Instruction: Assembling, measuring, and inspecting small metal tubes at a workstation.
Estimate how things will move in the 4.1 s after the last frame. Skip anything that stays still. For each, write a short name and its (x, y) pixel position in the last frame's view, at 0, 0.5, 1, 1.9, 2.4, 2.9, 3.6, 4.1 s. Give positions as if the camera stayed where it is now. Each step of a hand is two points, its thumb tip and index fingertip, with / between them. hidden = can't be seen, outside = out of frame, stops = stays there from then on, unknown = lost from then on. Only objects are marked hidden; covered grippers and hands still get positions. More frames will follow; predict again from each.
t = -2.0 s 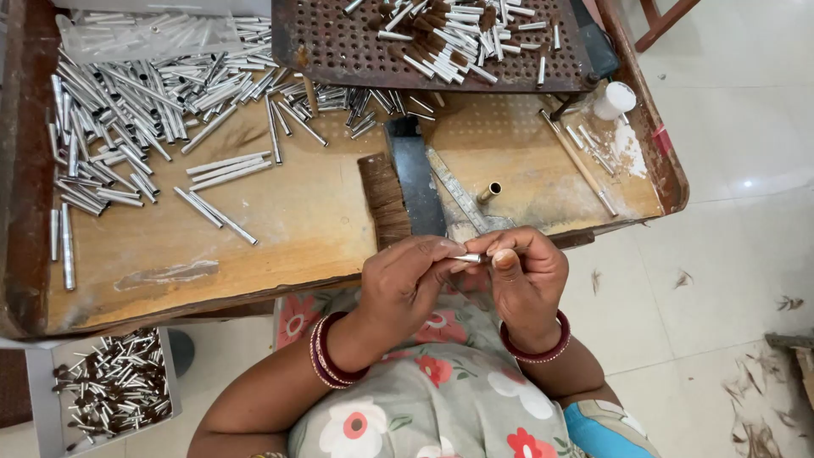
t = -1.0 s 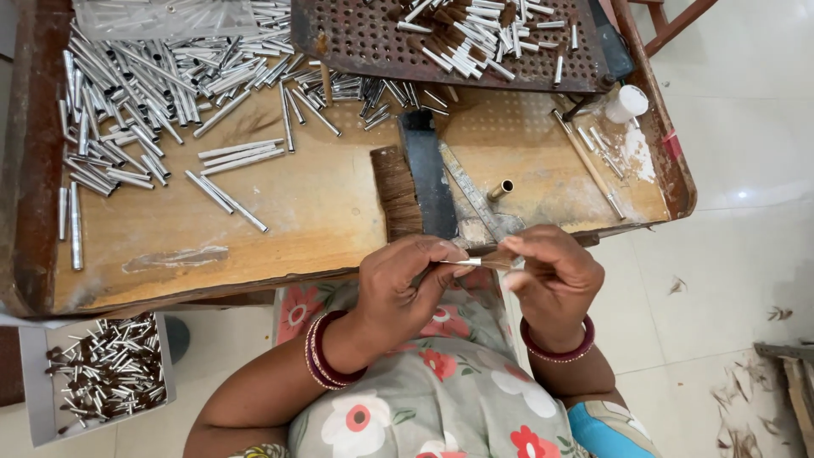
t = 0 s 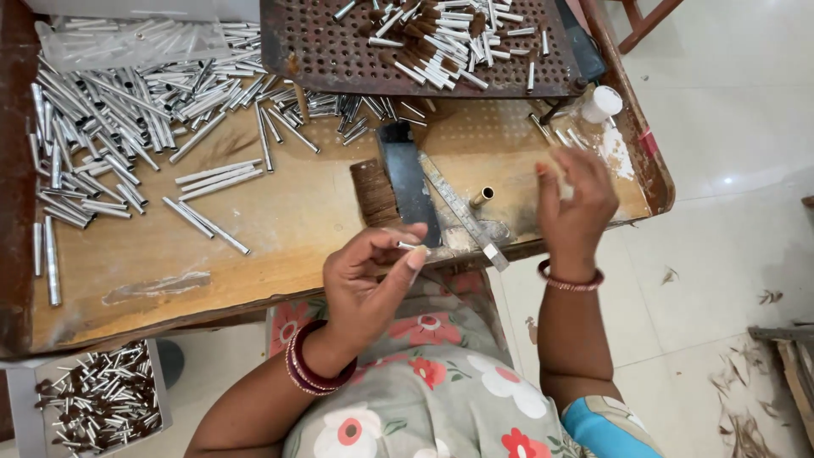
short silver metal ferrule: (410, 247) (377, 214) (374, 221) (448, 280) (451, 272) (503, 264) (501, 270) (455, 260)
thin wooden stick with metal tip: (549, 139) (447, 254) (473, 223) (543, 149) stops
left hand: (415, 256)/(412, 244) (380, 226)/(382, 219) (385, 232)/(381, 232) (424, 265)/(428, 267) (445, 282)/(448, 278) (469, 308)/(465, 290) (466, 307)/(452, 293) (458, 273)/(453, 277)
right hand: (540, 167)/(553, 159) (478, 255)/(490, 251) (479, 227)/(487, 220) (457, 295)/(461, 277) (444, 293)/(460, 284) (507, 268)/(513, 261) (514, 285)/(506, 273) (461, 305)/(460, 269)

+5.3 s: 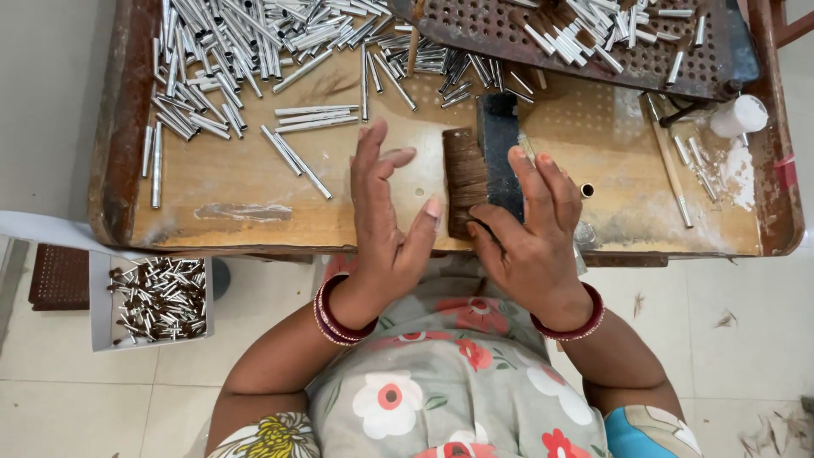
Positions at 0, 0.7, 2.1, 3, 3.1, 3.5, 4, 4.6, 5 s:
brass tube mould: (584, 192) hidden hidden (595, 192) (594, 183) (598, 183) (590, 177) stops
small tuft of brown bristles: hidden (505, 207) (593, 192) (589, 191) (588, 181) (592, 181) (584, 178) (592, 231) (570, 232)
left hand: (432, 202)/(407, 160) (457, 226)/(455, 213) (561, 204)/(604, 139) (444, 156)/(432, 152) (444, 152)/(437, 154) (448, 160)/(440, 159) (445, 157)/(439, 157) (573, 227)/(571, 224) (569, 233)/(561, 243)
right hand: (475, 224)/(477, 213) (510, 210)/(516, 204) (597, 182)/(596, 186) (558, 193)/(585, 181) (559, 194)/(584, 182) (563, 187)/(585, 183) (589, 166)/(599, 168) (629, 232)/(617, 225) (567, 261)/(577, 225)

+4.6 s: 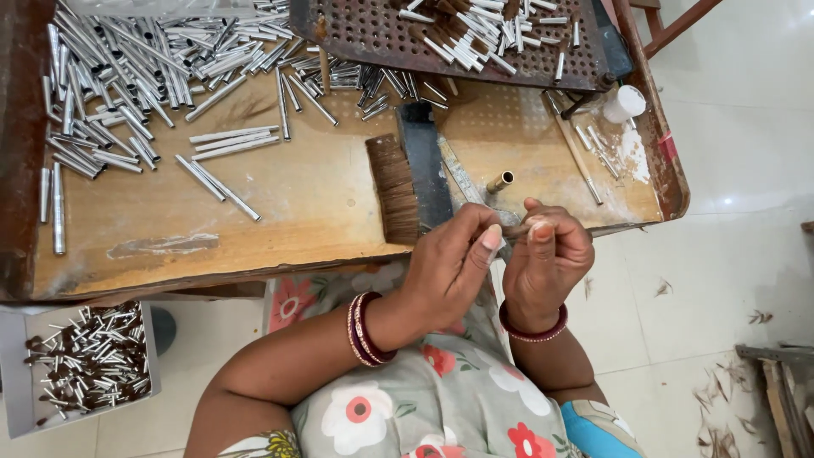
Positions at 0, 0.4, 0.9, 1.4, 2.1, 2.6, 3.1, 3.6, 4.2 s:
short silver metal ferrule: hidden hidden hidden hidden hidden hidden (485, 285) (468, 256) (468, 262)
small tuft of brown bristles: (514, 232) (495, 236) (518, 239) (539, 231) (538, 231) (531, 236) (503, 243) (493, 253) (484, 262)
left hand: (494, 231)/(494, 229) (491, 237)/(488, 247) (385, 171)/(388, 153) (259, 52)/(260, 48) (176, 69)/(179, 32) (150, 75)/outside (478, 301)/(476, 294) (470, 278)/(473, 265) (457, 264)/(459, 248)
right hand: (546, 228)/(537, 223) (498, 263)/(503, 228) (527, 240)/(528, 235) (550, 232)/(553, 222) (550, 232)/(553, 223) (542, 237)/(545, 229) (513, 245)/(514, 238) (507, 252)/(507, 244) (493, 259)/(494, 252)

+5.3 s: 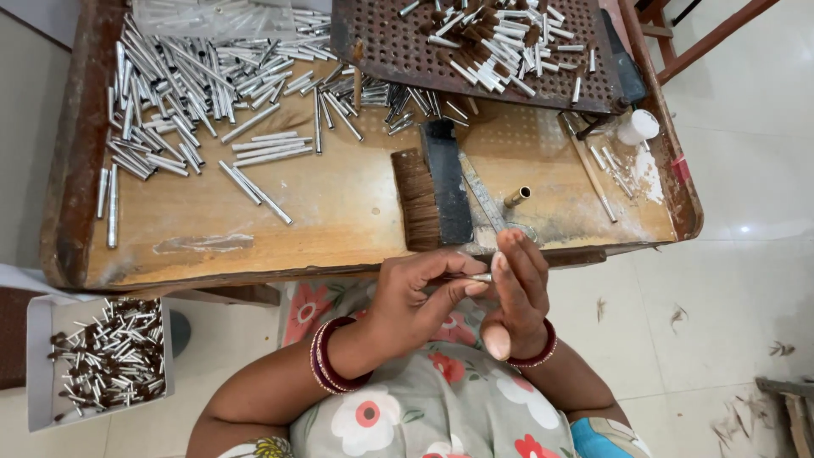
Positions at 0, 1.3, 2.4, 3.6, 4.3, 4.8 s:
short silver metal ferrule: (480, 277) (550, 178) (440, 223) (430, 223) (471, 274) (470, 265)
thin wooden stick with metal tip: (589, 168) (589, 168) (589, 168) (546, 192) (575, 160) (575, 160)
small tuft of brown bristles: (492, 277) hidden (432, 218) (416, 215) (443, 239) (463, 257)
left hand: (474, 282)/(479, 271) (716, 447)/(779, 406) (444, 238)/(444, 230) (432, 233)/(435, 226) (453, 256)/(461, 261) (461, 273)/(468, 262)
right hand: (495, 355)/(500, 257) (574, 177)/(564, 179) (573, 177)/(588, 170) (547, 215)/(557, 207) (474, 284)/(483, 272) (470, 279)/(482, 272)

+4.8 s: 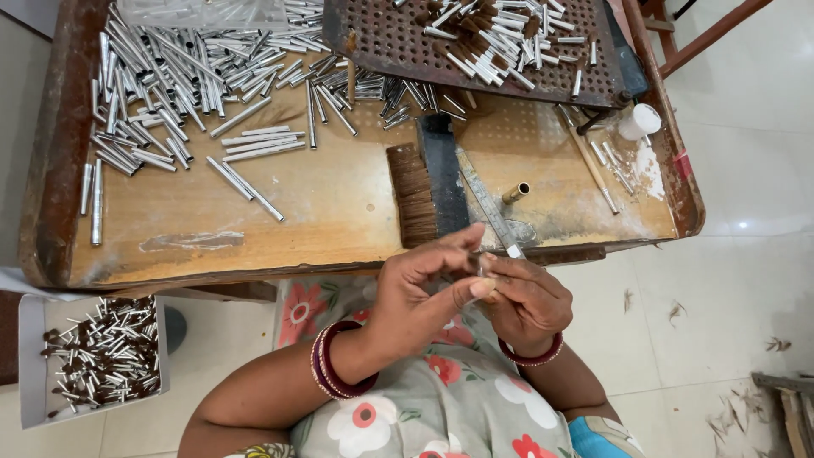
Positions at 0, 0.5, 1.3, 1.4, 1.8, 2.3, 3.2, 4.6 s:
short silver metal ferrule: (481, 270) (521, 285) (533, 287) (538, 280) hidden hidden hidden hidden
small tuft of brown bristles: (474, 261) (518, 270) (527, 276) (529, 269) hidden hidden hidden hidden
small tuft of brown bristles: hidden hidden hidden hidden hidden hidden (459, 236) (535, 204)
left hand: (473, 279)/(479, 267) (499, 302)/(495, 278) (490, 326)/(478, 304) (496, 326)/(487, 303) (402, 224)/(395, 188) (425, 242)/(398, 181) (423, 252)/(417, 236) (510, 216)/(538, 159)
right hand: (480, 284)/(492, 277) (517, 295)/(534, 283) (545, 299)/(541, 289) (549, 291)/(548, 280) (547, 137)/(560, 108) (450, 250)/(457, 236) (463, 239)/(468, 232) (536, 203)/(537, 198)

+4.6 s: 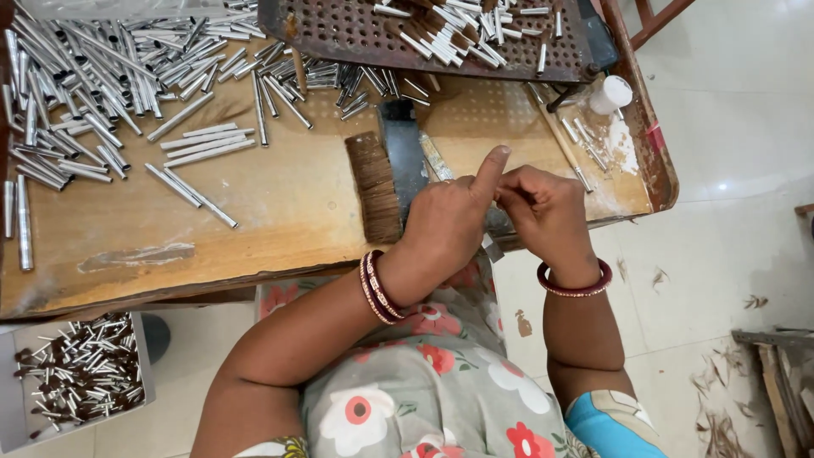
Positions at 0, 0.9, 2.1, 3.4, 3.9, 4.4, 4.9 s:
brass tube mould: hidden (497, 190) (480, 185) stops
small tuft of brown bristles: (499, 191) (497, 186) (503, 183) (463, 249) (449, 240) (493, 234) (495, 235)
left hand: (475, 205)/(498, 144) (353, 188)/(335, 181) (392, 204)/(377, 190) (442, 245)/(439, 253) (435, 237)/(425, 237) (224, 44)/(234, 40) (283, 98)/(294, 77)
right hand: (500, 190)/(501, 185) (477, 196)/(496, 186) (510, 181)/(512, 180) (451, 276)/(465, 226) (455, 240)/(462, 234) (502, 232)/(507, 223) (501, 233)/(506, 226)

